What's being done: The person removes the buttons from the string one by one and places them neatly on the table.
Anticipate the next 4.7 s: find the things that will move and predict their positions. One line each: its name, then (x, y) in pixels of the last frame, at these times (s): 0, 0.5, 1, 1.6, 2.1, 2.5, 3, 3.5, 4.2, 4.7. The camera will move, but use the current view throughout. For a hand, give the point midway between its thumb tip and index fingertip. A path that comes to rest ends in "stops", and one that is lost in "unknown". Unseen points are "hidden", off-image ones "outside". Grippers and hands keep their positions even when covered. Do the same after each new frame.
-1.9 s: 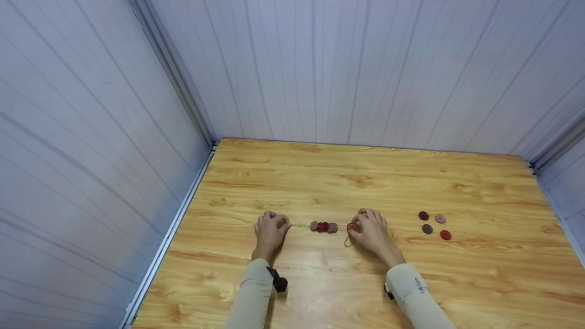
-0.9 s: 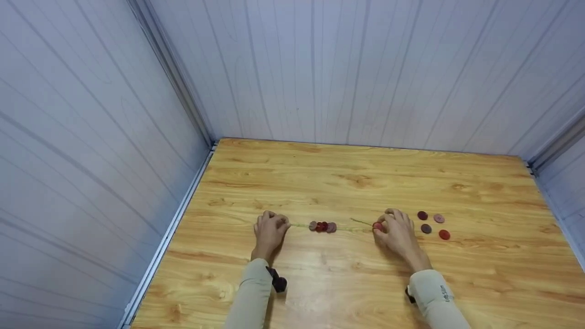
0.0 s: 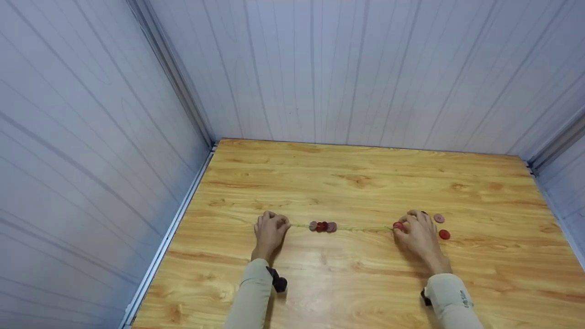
red button: (399, 226) (407, 226) (414, 230) (415, 232) (419, 234) (435, 237) (449, 243) stops
right hand: (395, 224) (405, 226) (411, 228) (413, 230) (416, 231) (431, 236) (444, 241) (448, 243) (436, 232) (408, 217)

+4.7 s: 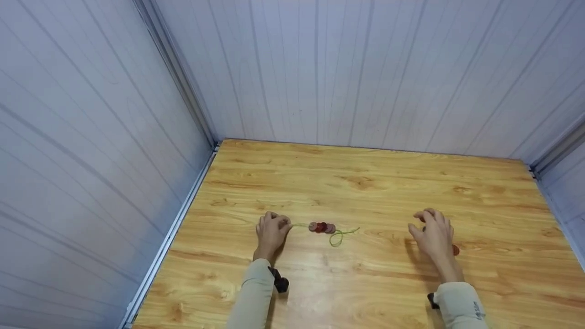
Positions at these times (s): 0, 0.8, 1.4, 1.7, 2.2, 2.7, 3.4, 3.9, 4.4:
pink button: (332, 228) (332, 228) (332, 228) (332, 228) (332, 228) (332, 227) (338, 228) (349, 226) (365, 224)
right hand: (410, 219) (376, 216) (356, 220) (345, 221) (333, 225) (328, 227) (335, 227) (346, 225) (362, 223)

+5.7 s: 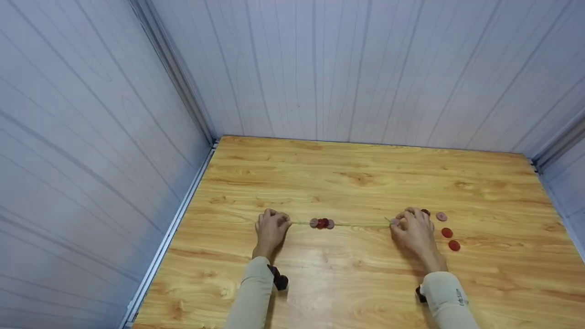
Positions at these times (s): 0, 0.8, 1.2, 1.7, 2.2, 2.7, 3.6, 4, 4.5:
pink button: (395, 222) (409, 224) (413, 227) (416, 229) (427, 233) (430, 237) hidden hidden (430, 237)
right hand: (392, 221) (407, 223) (411, 225) (415, 226) (424, 230) (427, 233) (421, 226) (398, 219) (368, 217)

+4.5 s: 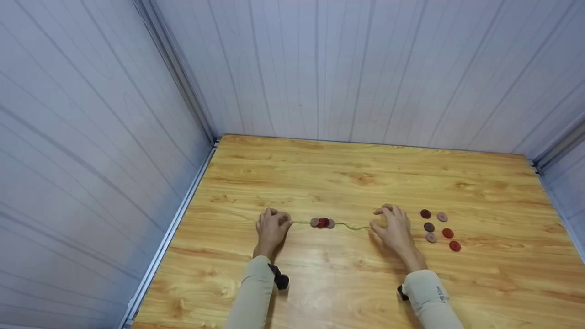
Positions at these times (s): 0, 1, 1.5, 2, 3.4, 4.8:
pink button: (331, 224) (331, 224) (332, 224) (332, 224) (357, 222) (382, 224)
yellow-green string: (342, 223) (340, 223) (305, 222) (304, 222) (342, 224) (341, 225)
right hand: (369, 217) (335, 218) (327, 221) (328, 222) (353, 220) (379, 222)

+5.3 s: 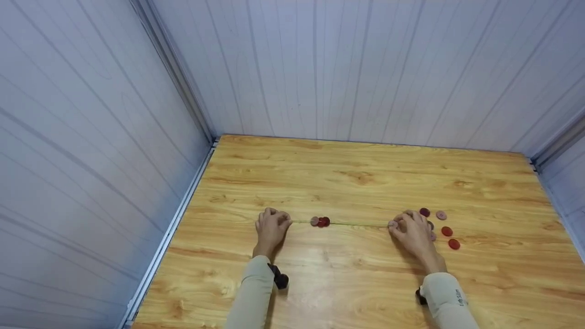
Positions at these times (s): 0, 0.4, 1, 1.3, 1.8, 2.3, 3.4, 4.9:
pink button: (393, 224) (400, 224) (411, 225) (414, 228) (426, 231) (443, 238) (458, 255) hidden
right hand: (390, 223) (398, 223) (409, 224) (411, 226) (423, 228) (441, 235) (454, 251) (442, 237)

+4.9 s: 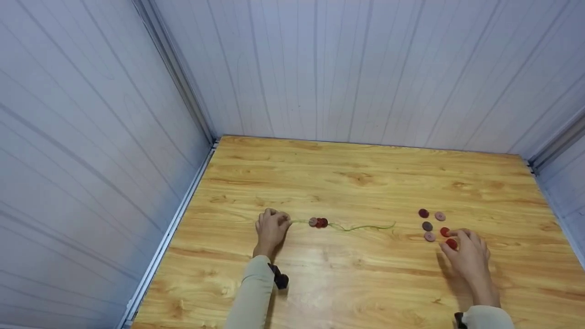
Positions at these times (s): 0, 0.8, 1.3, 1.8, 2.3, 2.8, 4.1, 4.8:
dark maroon button: (324, 222) (324, 222) (324, 222) (324, 222) (324, 222) (324, 222) (327, 222) (339, 223)
yellow-green string: (339, 228) (339, 227) (339, 227) (339, 227) (333, 225) (331, 225) (304, 222) (331, 225)
right hand: (441, 237) (396, 220) (371, 218) (350, 218) (336, 219) (325, 220) (323, 222) (334, 223)

